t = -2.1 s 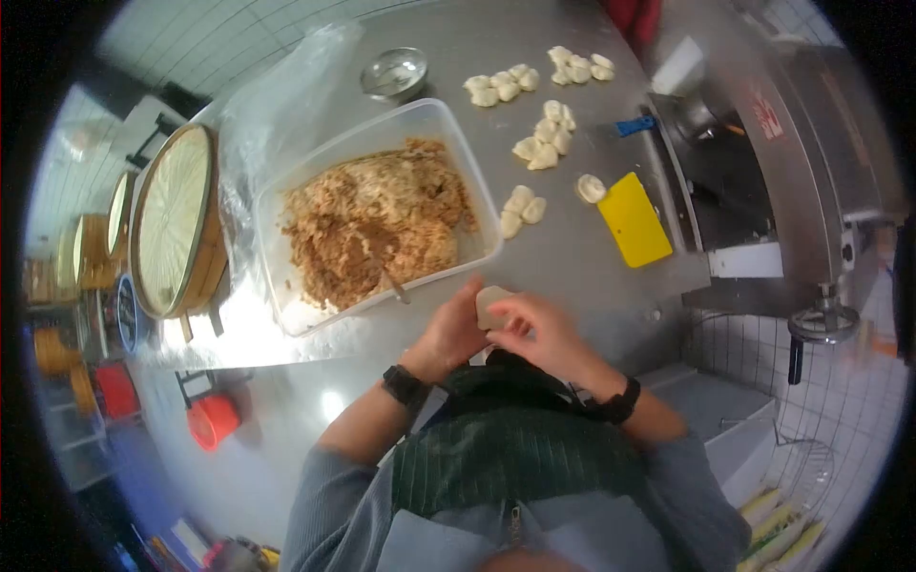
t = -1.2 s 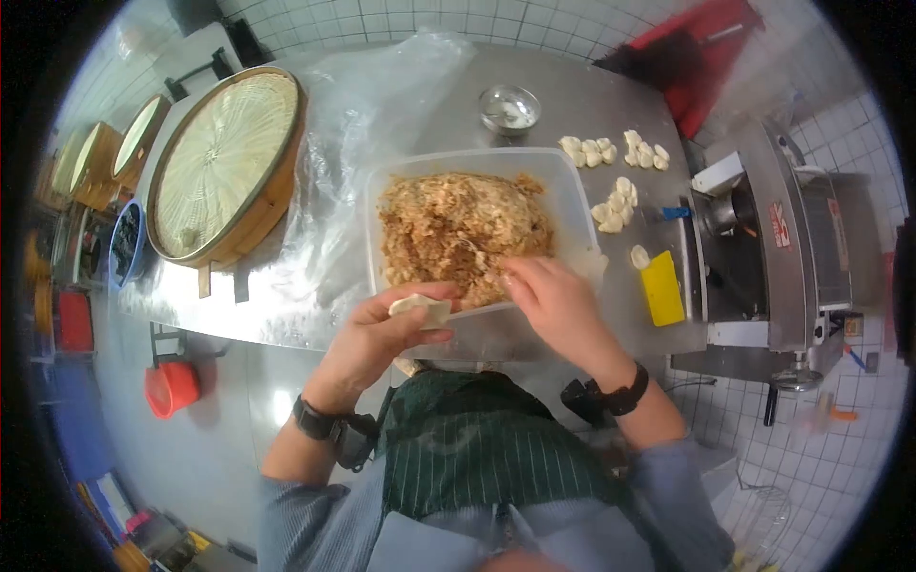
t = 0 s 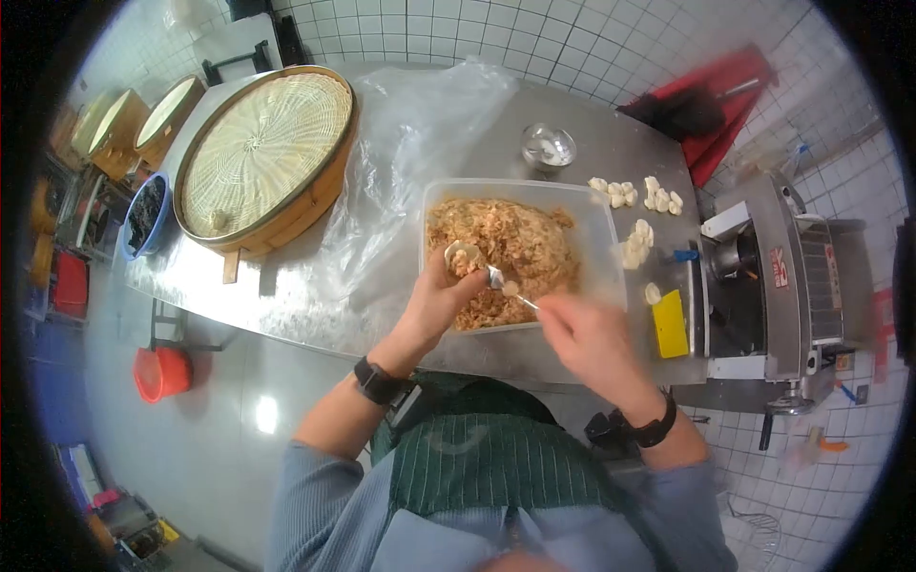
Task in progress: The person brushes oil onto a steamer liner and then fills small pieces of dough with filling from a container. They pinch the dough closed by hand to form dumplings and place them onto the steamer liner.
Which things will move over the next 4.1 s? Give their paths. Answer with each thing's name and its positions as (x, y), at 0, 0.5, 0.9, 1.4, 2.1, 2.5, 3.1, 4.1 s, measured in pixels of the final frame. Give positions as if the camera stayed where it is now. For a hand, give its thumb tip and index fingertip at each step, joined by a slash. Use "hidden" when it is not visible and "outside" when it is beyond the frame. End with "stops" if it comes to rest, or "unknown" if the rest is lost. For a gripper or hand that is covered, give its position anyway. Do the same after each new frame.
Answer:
dumpling dough piece: (465, 260) (445, 271) (468, 288) (491, 306) (500, 323) (502, 319) (494, 316) (493, 293)
left hand: (482, 270)/(478, 247) (452, 270)/(462, 256) (469, 295)/(482, 271) (488, 300)/(501, 280) (505, 323)/(512, 298) (500, 311)/(512, 302) (490, 308)/(504, 297) (496, 296)/(502, 277)
right hand: (549, 314)/(546, 308) (557, 291)/(562, 296) (513, 292)/(512, 282) (517, 300)/(513, 293) (519, 319)/(517, 307) (521, 313)/(521, 304) (510, 314)/(510, 303) (513, 297)/(514, 291)

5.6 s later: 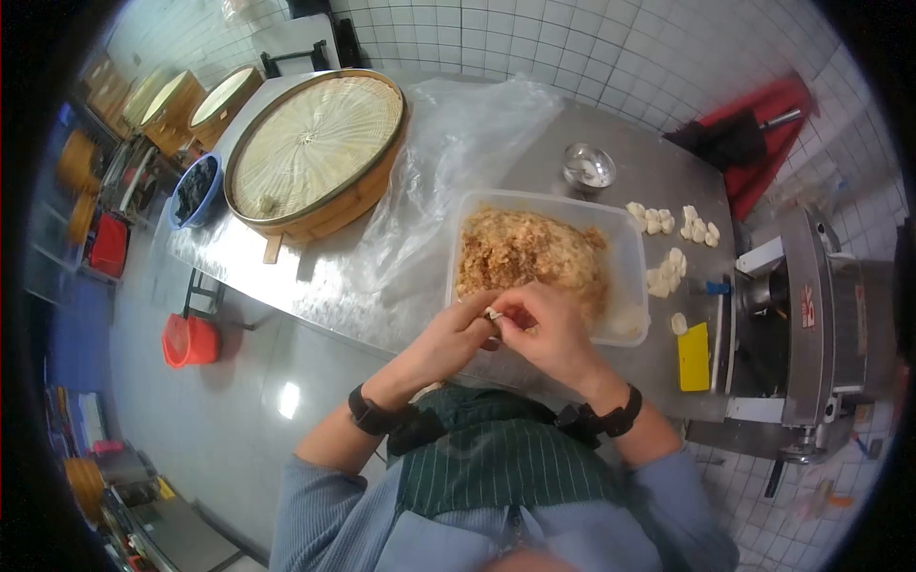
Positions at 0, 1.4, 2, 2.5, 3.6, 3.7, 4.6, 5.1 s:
dumpling dough piece: (492, 316) (312, 329) (309, 323) (252, 274) (288, 201) stops
dumpling dough piece: hidden hidden hidden hidden hidden hidden (650, 350) (620, 388)
left hand: (490, 314)/(508, 296) (263, 289)/(307, 321) (271, 270)/(311, 315) (221, 243)/(254, 258) (267, 284)/(291, 304) (289, 295)/(310, 316) (597, 389)/(596, 381) (623, 381)/(620, 376)
right hand: (503, 317)/(504, 304) (299, 329)/(291, 323) (292, 315)/(281, 308) (221, 275)/(215, 252) (531, 197)/(561, 178) (663, 283)/(686, 275) (655, 346)/(658, 345) (631, 383)/(631, 377)

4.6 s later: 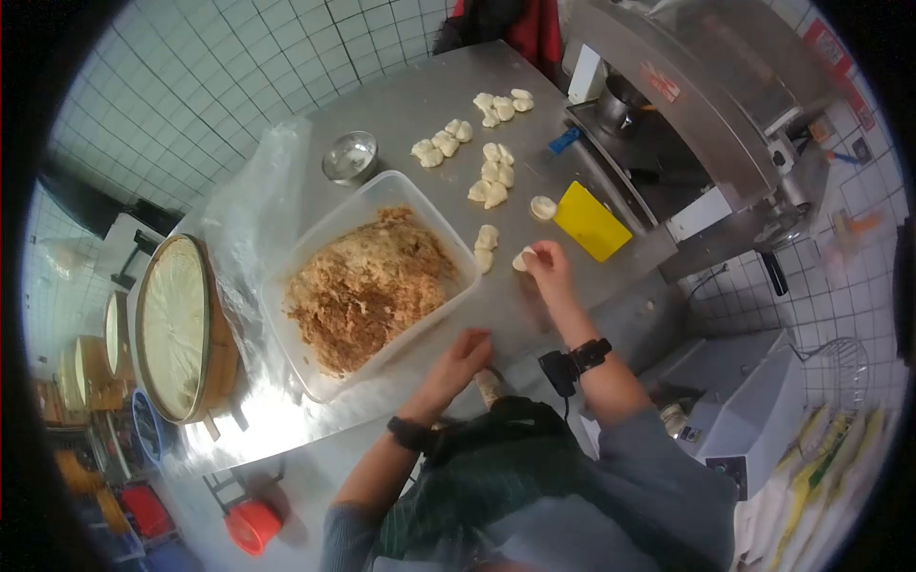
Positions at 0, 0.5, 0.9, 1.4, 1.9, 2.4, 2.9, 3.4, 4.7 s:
metal spoon: (369, 323) (369, 323) (369, 323) (369, 323) (369, 323) (357, 338) (344, 352) (307, 379) hidden
dumpling dough piece: (524, 260) (523, 318) (521, 307) (511, 315) (416, 411) (288, 425) (285, 398) (297, 358) (296, 389)
left hand: (488, 344)/(490, 334) (518, 311)/(517, 305) (507, 305)/(496, 303) (497, 305)/(500, 304) (418, 397)/(437, 400) (292, 422)/(297, 401) (280, 394)/(294, 379) (302, 359)/(306, 336) (277, 373)/(293, 362)
right hand: (524, 253)/(529, 249) (526, 307)/(525, 300) (526, 343)/(520, 322) (523, 318)/(528, 310) (394, 337)/(397, 318) (372, 324)/(375, 324) (368, 349)/(376, 341) (344, 389)/(343, 376) (368, 333)/(371, 327)

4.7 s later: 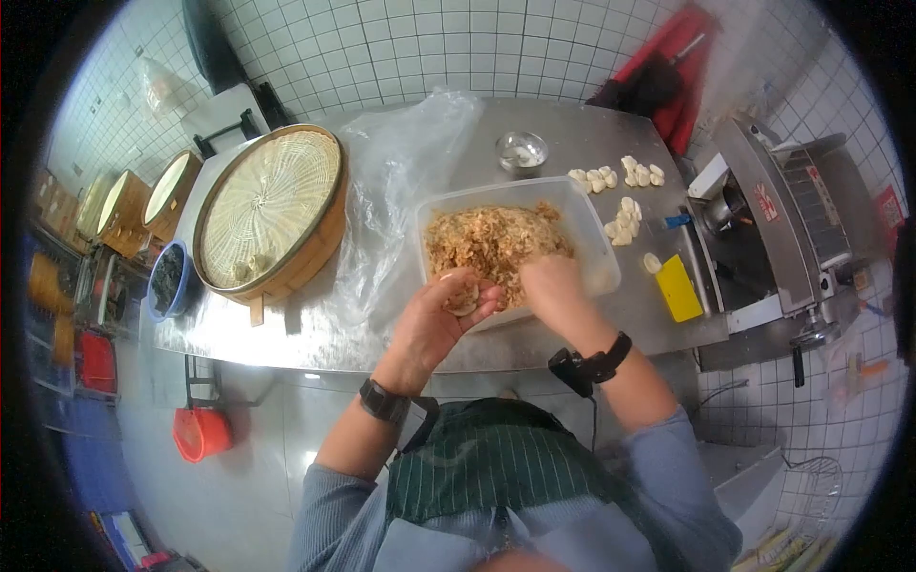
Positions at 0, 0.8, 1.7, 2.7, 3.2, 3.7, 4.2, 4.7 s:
metal spoon: hidden (534, 271) (539, 294) hidden hidden hidden hidden hidden
dumpling dough piece: (461, 296) (445, 286) (482, 295) (491, 310) (503, 334) (499, 335) (497, 332) (495, 328)
left hand: (454, 273)/(473, 272) (454, 276)/(466, 271) (482, 285)/(493, 282) (484, 306)/(499, 295) (509, 328)/(520, 313) (497, 329)/(508, 316) (485, 318)/(502, 314) (484, 317)/(502, 309)
right hand: (530, 285)/(532, 282) (571, 278)/(580, 284) (573, 325)/(580, 327) (518, 322)/(517, 302) (523, 329)/(523, 318) (517, 337)/(516, 321) (515, 331)/(516, 321) (511, 330)/(512, 319)

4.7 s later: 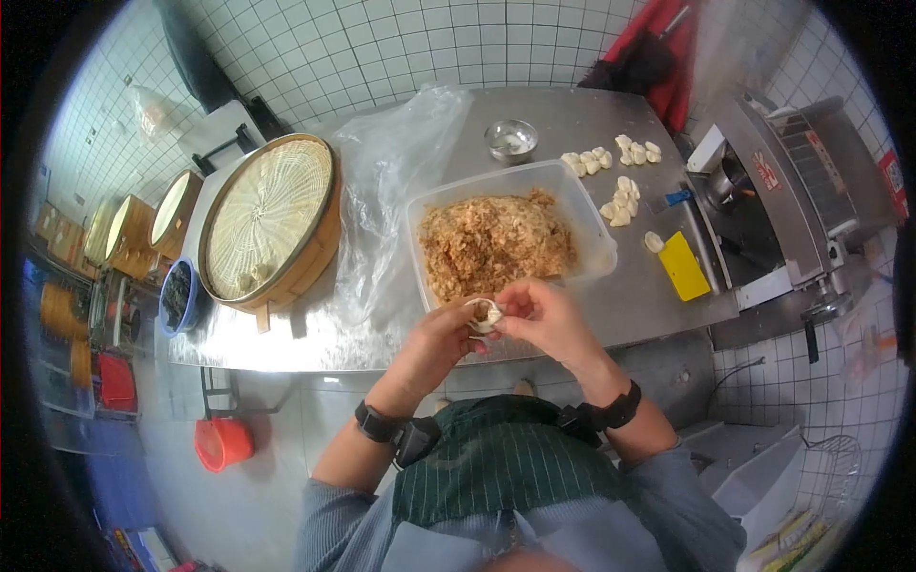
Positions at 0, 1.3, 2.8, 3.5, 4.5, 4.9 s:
dumpling dough piece: (484, 317) (422, 331) (231, 464) (230, 394) (227, 315) (269, 247)
left hand: (470, 307)/(491, 298) (420, 332)/(428, 319) (217, 455)/(232, 441) (213, 372)/(241, 378) (220, 291)/(246, 298) (215, 304)/(243, 308)
right hand: (500, 318)/(500, 308) (429, 337)/(422, 329) (225, 455)/(220, 453) (224, 383)/(219, 380) (217, 324)/(206, 302) (268, 253)/(267, 240)

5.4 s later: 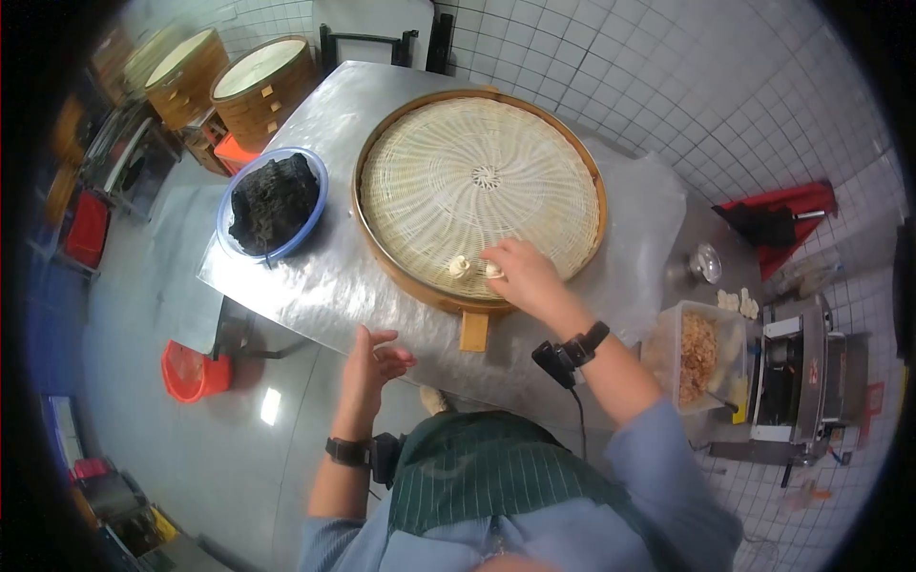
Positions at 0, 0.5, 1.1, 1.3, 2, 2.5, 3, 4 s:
dumpling dough piece: (492, 269) hidden hidden hidden hidden (509, 279) stops
dumpling dough piece: hidden hidden hidden hidden hidden (735, 383) (729, 383) (732, 407)
left hand: (360, 327)/(396, 336) (344, 388)/(378, 384) (399, 545)/(412, 523) (413, 551)/(420, 531) (519, 519)/(518, 507) (670, 434)/(661, 434) (710, 419)/(701, 419) (728, 413)/(724, 398)
right hand: (493, 278)/(490, 256) (480, 282)/(473, 256) (451, 268)/(434, 252) (441, 339)/(419, 320) (600, 492)/(591, 480) (714, 415)/(709, 410) (728, 387)/(726, 377) (734, 412)/(729, 401)

